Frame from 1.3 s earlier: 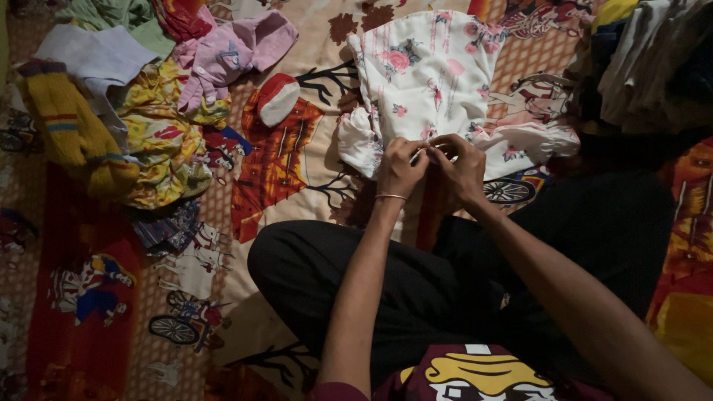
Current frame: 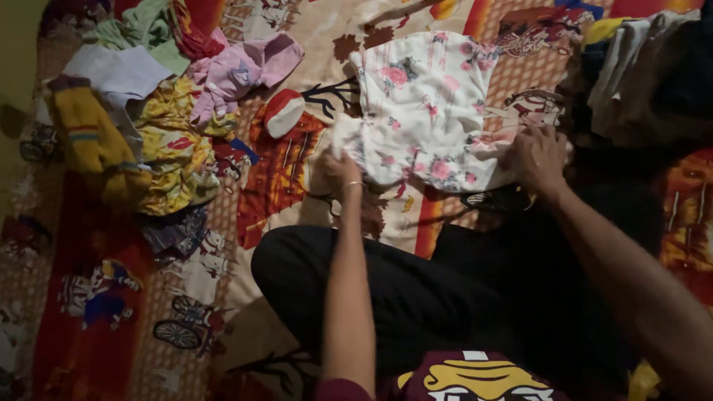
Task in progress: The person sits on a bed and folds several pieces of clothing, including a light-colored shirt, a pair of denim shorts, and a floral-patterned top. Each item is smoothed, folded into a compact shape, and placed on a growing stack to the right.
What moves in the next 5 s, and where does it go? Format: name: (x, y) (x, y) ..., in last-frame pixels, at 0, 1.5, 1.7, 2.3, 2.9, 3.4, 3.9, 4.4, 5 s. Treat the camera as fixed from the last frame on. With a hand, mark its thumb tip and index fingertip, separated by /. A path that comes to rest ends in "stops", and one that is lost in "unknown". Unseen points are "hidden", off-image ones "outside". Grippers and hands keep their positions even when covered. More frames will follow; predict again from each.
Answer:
white floral top: (429, 111) (425, 121) (424, 121) (421, 112) (389, 54) (427, 41) outside (429, 115) (423, 115)
left hand: (343, 150)/(336, 154) (316, 108)/(314, 109) (370, 157)/(367, 152) (372, 142)/(362, 145) (300, 9)/(297, 44) outside outside (345, 187)/(326, 180) (355, 119)/(344, 130)
right hand: (504, 159)/(514, 143) (414, 218)/(398, 210) (412, 198)/(397, 189) (466, 168)/(465, 146) (514, 32)/(517, 35) outside outside (482, 171)/(477, 163) (491, 144)/(493, 133)

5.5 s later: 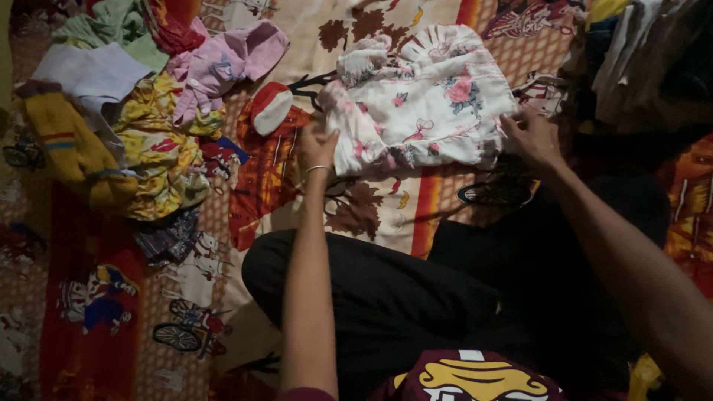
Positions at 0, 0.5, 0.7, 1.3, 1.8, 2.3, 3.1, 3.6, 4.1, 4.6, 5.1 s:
white floral top: (421, 108) (423, 113) (424, 121) (436, 119) (435, 116) (439, 116) (437, 109) (435, 110) (434, 110) (437, 108) (427, 124)
left hand: (340, 134)/(321, 126) (345, 173)/(340, 165) (343, 176)/(341, 171) (357, 147)/(332, 130) (345, 143)/(334, 121) (371, 122)/(361, 114) (352, 152)/(354, 143) (366, 166)/(367, 163) (377, 159)/(371, 156) (398, 170)/(394, 145) (365, 99)/(337, 74)
right hand: (501, 121)/(511, 120) (494, 153)/(509, 148) (497, 166)/(513, 161) (414, 161)/(411, 154) (400, 150)/(397, 142) (408, 136)/(398, 142) (405, 123)/(398, 123) (446, 134)/(449, 134) (430, 158)/(431, 144) (429, 179)/(419, 144) (468, 88)/(458, 78)

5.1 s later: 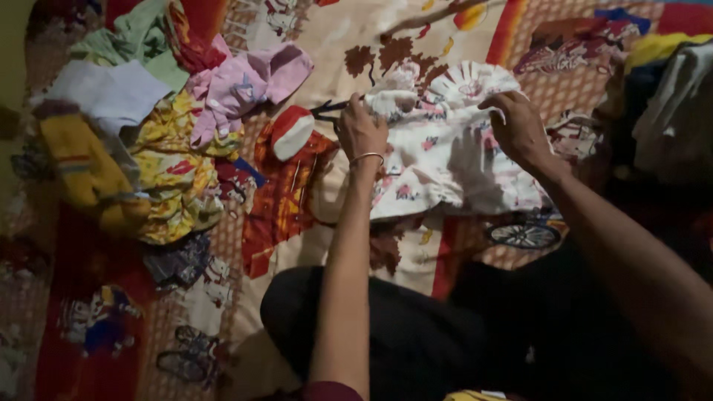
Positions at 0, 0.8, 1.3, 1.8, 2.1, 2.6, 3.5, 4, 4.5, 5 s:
white floral top: (448, 150) (456, 159) (448, 173) (450, 151) (450, 153) (453, 168) (445, 167) (443, 173) (444, 165) (451, 162)
left hand: (384, 121)/(357, 95) (376, 138)/(366, 125) (361, 169)/(360, 151) (370, 110)/(364, 100) (369, 100)/(366, 92) (382, 98)/(367, 99) (357, 170)/(356, 162) (372, 141)/(356, 135) (367, 146)/(353, 149) (369, 158)/(364, 150)
right hand: (494, 117)/(483, 106) (499, 125)/(508, 119) (523, 168)/(512, 157) (530, 109)/(527, 100) (528, 91)/(527, 90) (493, 115)/(489, 93) (510, 143)/(504, 145) (501, 146)/(516, 127) (512, 130)/(525, 105) (418, 171)/(412, 131)

